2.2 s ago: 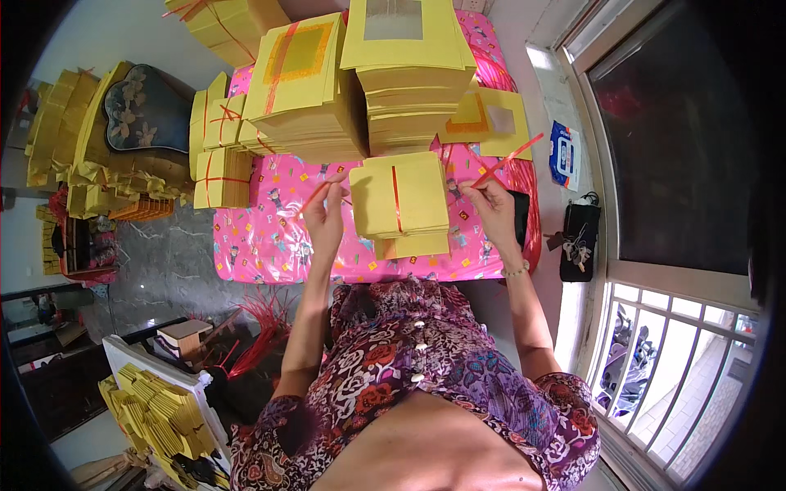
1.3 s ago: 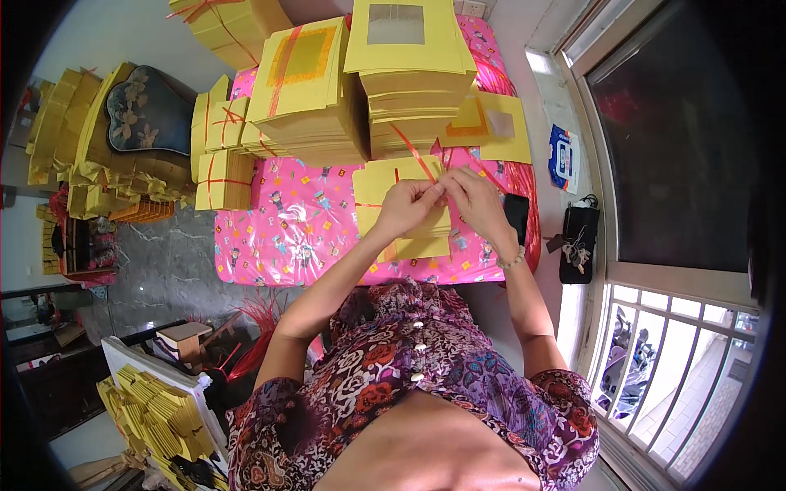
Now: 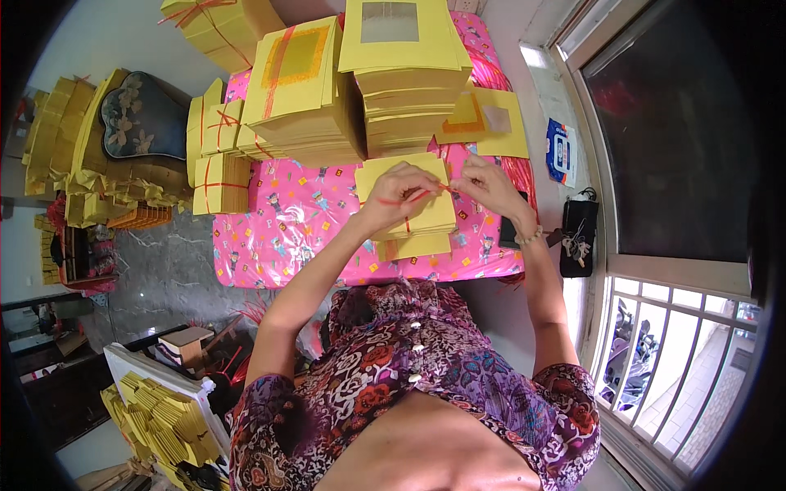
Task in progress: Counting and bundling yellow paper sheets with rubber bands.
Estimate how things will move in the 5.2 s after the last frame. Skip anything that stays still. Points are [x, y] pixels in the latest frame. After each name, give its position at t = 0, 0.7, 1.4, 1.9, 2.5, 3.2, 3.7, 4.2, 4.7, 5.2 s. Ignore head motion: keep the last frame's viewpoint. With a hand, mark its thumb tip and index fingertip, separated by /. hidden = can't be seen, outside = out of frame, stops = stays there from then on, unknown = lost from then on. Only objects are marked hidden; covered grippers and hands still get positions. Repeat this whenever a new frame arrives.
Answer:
tied bundle of folded yellow paper: [404, 198] [404, 198] [404, 198] [404, 198] [404, 198] [404, 198] [404, 198] [394, 197] [397, 216] [391, 197]
red tying ribbon: [440, 188] [439, 189] [405, 219] [443, 180] [433, 192] [427, 190] [407, 198] [400, 202] [401, 216] [398, 199]
left hand: [431, 194]/[435, 192] [425, 190]/[424, 191] [445, 199]/[438, 198] [442, 187]/[439, 189] [424, 197]/[434, 188] [414, 198]/[419, 192] [370, 197]/[359, 170] [355, 184]/[359, 173] [344, 180]/[371, 185] [382, 194]/[362, 178]
right hand: [455, 186]/[472, 187] [449, 191]/[464, 197] [437, 189]/[448, 185] [455, 194]/[461, 196] [434, 188]/[427, 181] [440, 190]/[447, 187] [449, 180]/[448, 171] [440, 182]/[434, 170] [447, 182]/[427, 191] [445, 189]/[442, 185]

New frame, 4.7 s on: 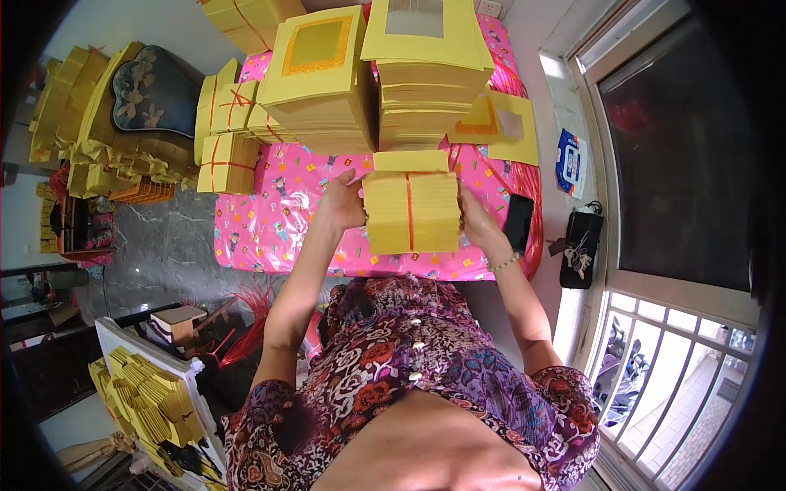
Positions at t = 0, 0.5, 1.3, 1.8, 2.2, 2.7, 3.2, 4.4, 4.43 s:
tied bundle of folded yellow paper: [411, 211] [408, 192] [402, 192] [398, 193] [398, 194] [374, 201] [282, 212] [242, 230] [244, 230]
red tying ribbon: [409, 211] [408, 194] [398, 196] [402, 194] [415, 192] [408, 203] [306, 219] [280, 230] [281, 231]
left hand: [355, 170]/[382, 178] [393, 188]/[373, 170] [381, 185]/[370, 172] [383, 185]/[363, 166] [390, 176]/[374, 162] [379, 188]/[366, 155] [285, 227]/[270, 208] [256, 239]/[255, 210] [256, 231]/[256, 207]
right hand: [459, 182]/[437, 188] [456, 189]/[453, 184] [433, 201]/[443, 188] [437, 201]/[445, 196] [454, 173]/[449, 175] [451, 203]/[454, 189] [332, 233]/[350, 204] [313, 239]/[324, 229] [313, 235]/[324, 226]

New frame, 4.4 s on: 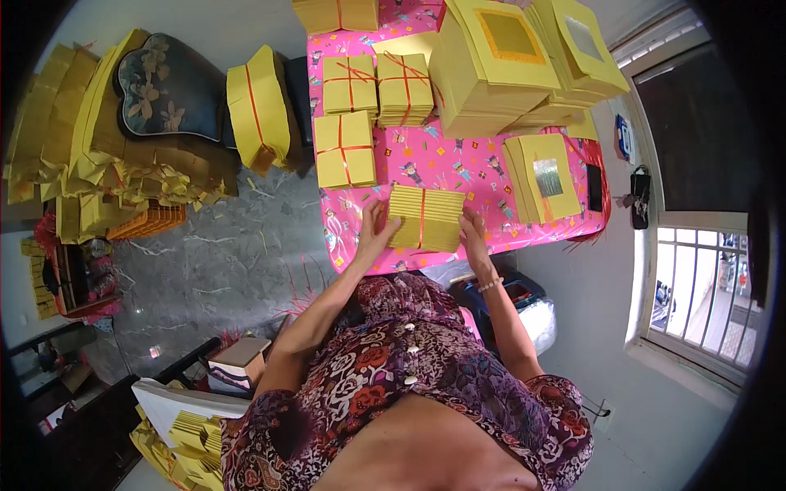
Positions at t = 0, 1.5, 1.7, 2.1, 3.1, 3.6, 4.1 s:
tied bundle of folded yellow paper: [425, 218] [323, 172] [345, 157] [344, 152] [347, 159] [356, 169] [363, 171]
red tying ribbon: [422, 218] [323, 172] [343, 157] [341, 152] [347, 159] [358, 171] [359, 181]
left hand: [402, 222]/[381, 198] [294, 143]/[300, 125] [320, 116]/[329, 116] [327, 113]/[332, 112] [334, 126]/[343, 116] [343, 132]/[360, 118] [340, 167]/[377, 132]
right hand: [462, 217]/[460, 208] [377, 157]/[377, 154] [393, 138]/[393, 142] [393, 140]/[400, 139] [401, 157]/[410, 157] [428, 205]/[426, 199] [374, 200]/[376, 185]

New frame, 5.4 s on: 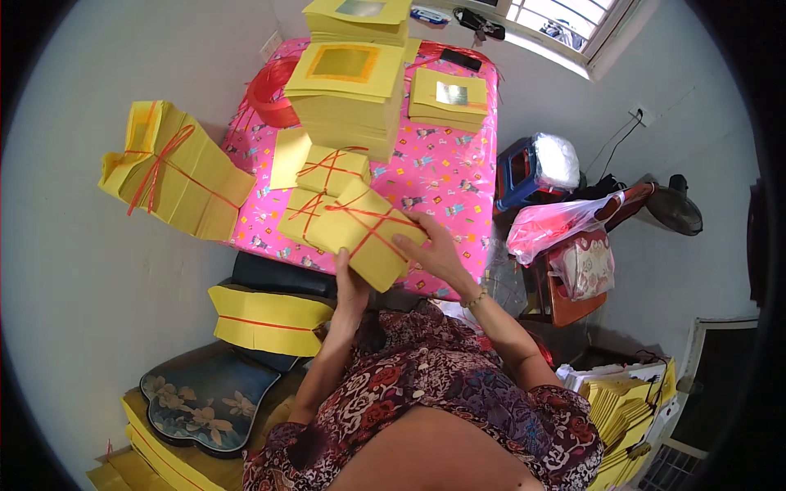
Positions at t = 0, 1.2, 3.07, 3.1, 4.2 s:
tied bundle of folded yellow paper: [366, 233] [461, 177] [400, 193] stops
red tying ribbon: [371, 230] [469, 170] [403, 181] stops
short stack of yellow silver-foil sheets: [448, 98] [448, 98] [458, 100] [456, 102] [448, 119]
left hand: [338, 252]/[356, 233] [450, 253]/[425, 236] [480, 160]/[459, 153] [482, 155]/[461, 147] [463, 126]/[447, 133]
right hand: [400, 240]/[404, 217] [484, 177]/[472, 178] [468, 99]/[461, 83] [468, 95]/[462, 78] [464, 115]/[448, 110]

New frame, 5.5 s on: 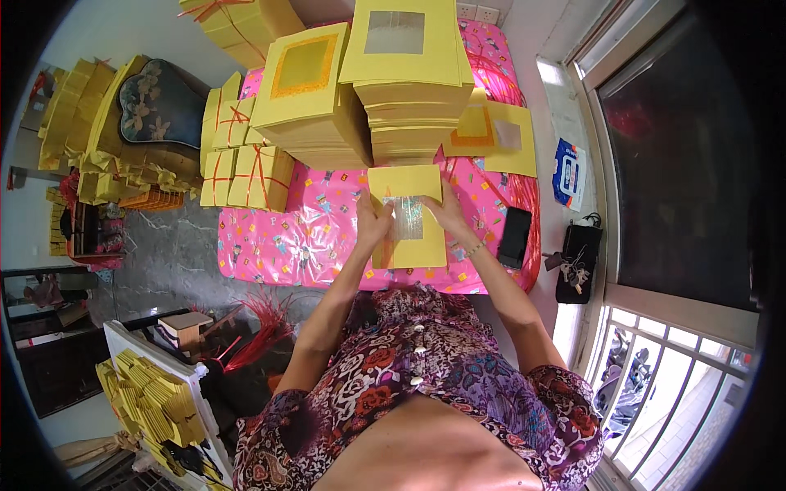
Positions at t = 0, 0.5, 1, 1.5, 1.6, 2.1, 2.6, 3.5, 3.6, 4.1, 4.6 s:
thin bunch of yellow silver-foil sheets: hidden hidden hidden hidden hidden [406, 211] [405, 206] [406, 205] [406, 205] [405, 204] [405, 182]
left hand: [385, 203]/[365, 189] [418, 268]/[417, 226] [421, 267]/[423, 244] [419, 265]/[419, 244] [418, 266]/[419, 243] [414, 263]/[409, 246] [418, 239]/[406, 242] [419, 238]/[403, 243] [419, 240]/[402, 245] [416, 246]/[405, 242] [395, 199]/[395, 188]
right hand: [422, 197]/[435, 176] [420, 173]/[422, 154] [412, 173]/[413, 161] [439, 265]/[437, 246] [437, 269]/[437, 248] [436, 261]/[438, 250] [434, 239]/[440, 242] [434, 237]/[442, 243] [434, 238]/[442, 242] [434, 233]/[444, 234] [437, 199]/[447, 187]

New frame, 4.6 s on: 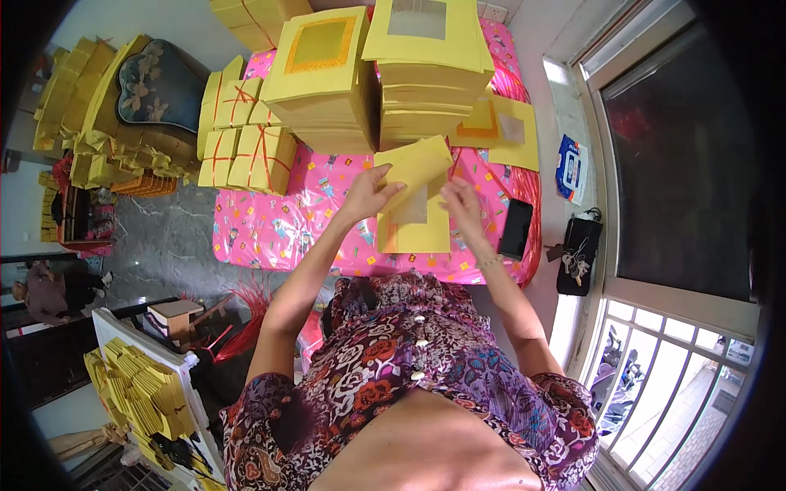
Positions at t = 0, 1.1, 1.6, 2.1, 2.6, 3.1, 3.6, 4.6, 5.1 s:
thin bunch of yellow silver-foil sheets: [411, 169] [416, 188] [417, 186] [421, 187] [420, 190] [409, 186] [414, 209] [396, 226] [394, 242]
left hand: [401, 186]/[400, 175] [407, 204]/[391, 173] [414, 177]/[395, 157] [413, 188]/[404, 168] [407, 195]/[406, 181] [395, 194]/[397, 184] [394, 199]/[393, 187] [378, 216]/[377, 206] [377, 234]/[376, 224]
right hand: [443, 189]/[452, 178] [411, 203]/[418, 179] [411, 207]/[417, 179] [416, 202]/[421, 181] [413, 198]/[416, 183] [416, 195]/[421, 182] [428, 184]/[431, 184] [483, 139]/[504, 136] [490, 141]/[497, 139]

